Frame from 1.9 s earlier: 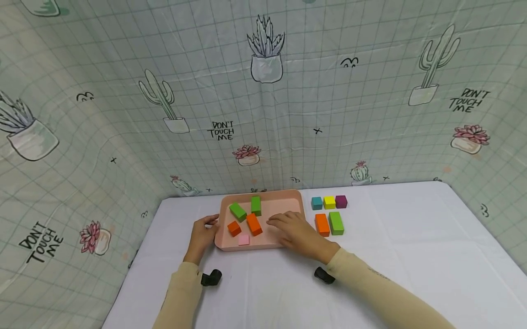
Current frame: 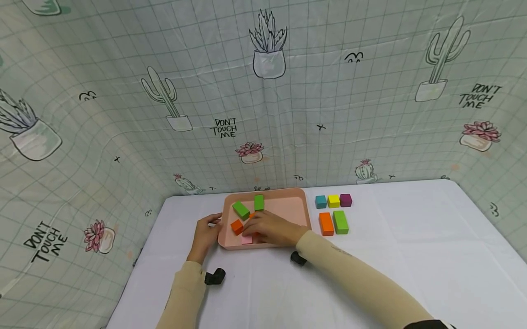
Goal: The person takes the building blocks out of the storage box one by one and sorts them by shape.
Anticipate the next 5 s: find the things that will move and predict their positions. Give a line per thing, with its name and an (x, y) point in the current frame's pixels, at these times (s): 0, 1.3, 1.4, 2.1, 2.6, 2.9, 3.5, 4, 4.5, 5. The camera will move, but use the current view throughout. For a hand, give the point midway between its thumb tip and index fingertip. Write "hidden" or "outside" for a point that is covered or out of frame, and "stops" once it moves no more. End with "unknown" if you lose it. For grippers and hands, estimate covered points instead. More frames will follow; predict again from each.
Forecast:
pink cube block: (247, 239) (260, 235) (265, 234) (314, 215) (346, 207) (357, 203) (362, 202) (360, 202) stops
right hand: (250, 237) (261, 233) (265, 232) (315, 214) (348, 206) (358, 203) (363, 201) (360, 200) (359, 199) (343, 197)

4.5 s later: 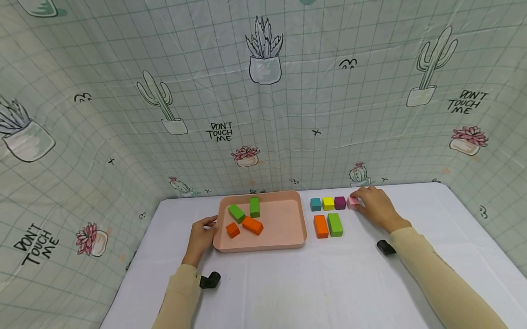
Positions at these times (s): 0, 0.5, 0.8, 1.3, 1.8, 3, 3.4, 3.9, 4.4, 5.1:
long orange block: (253, 225) (253, 225) (253, 225) (253, 225) (253, 225) (252, 229) (246, 229) (245, 233) (252, 234) (273, 222)
right hand: (353, 201) (338, 200) (317, 206) (285, 219) (268, 223) (254, 225) (253, 229) (246, 234) (252, 233) (275, 222)

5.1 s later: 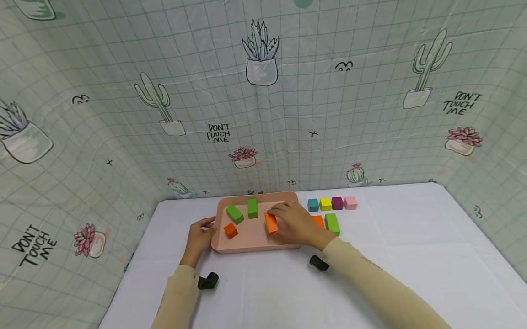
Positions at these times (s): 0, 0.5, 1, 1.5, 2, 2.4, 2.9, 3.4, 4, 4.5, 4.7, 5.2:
long orange block: (271, 222) (303, 214) (335, 214) (350, 218) (348, 223) stops
right hand: (273, 222) (305, 214) (337, 213) (351, 217) (348, 221) (347, 223) (346, 223) (347, 223) (346, 222) (337, 220) (331, 220) (313, 217)

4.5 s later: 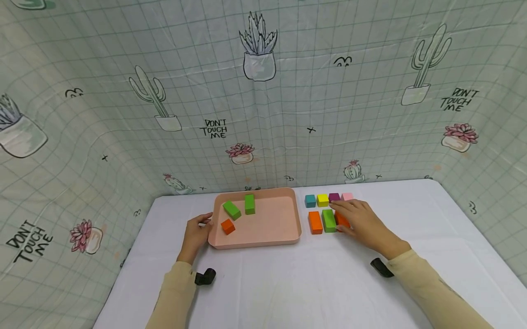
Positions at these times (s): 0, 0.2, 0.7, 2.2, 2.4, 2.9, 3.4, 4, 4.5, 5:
right hand: (334, 216) (328, 216) (310, 214) (276, 210) (272, 209) (262, 205) (256, 203) (252, 202) stops

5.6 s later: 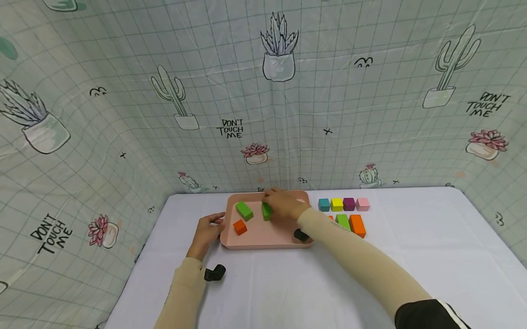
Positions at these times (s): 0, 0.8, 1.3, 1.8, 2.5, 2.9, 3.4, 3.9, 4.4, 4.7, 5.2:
long green block: (267, 211) (277, 210) (298, 211) (324, 214) (352, 217) (365, 218) (373, 220) stops
right hand: (268, 210) (278, 209) (300, 209) (324, 214) (353, 216) (366, 217) (375, 220) (376, 223) stops

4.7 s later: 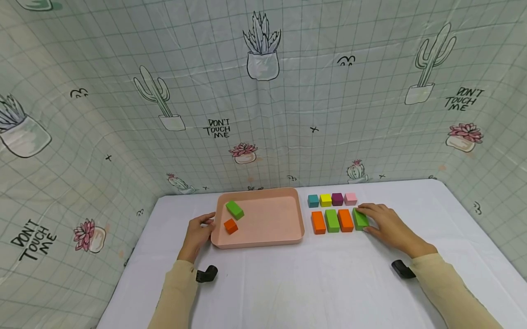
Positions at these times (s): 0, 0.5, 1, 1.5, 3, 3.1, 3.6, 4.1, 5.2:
right hand: (359, 217) (359, 218) (359, 218) (359, 218) (310, 219) (303, 219) (276, 215) (255, 209) (239, 205)

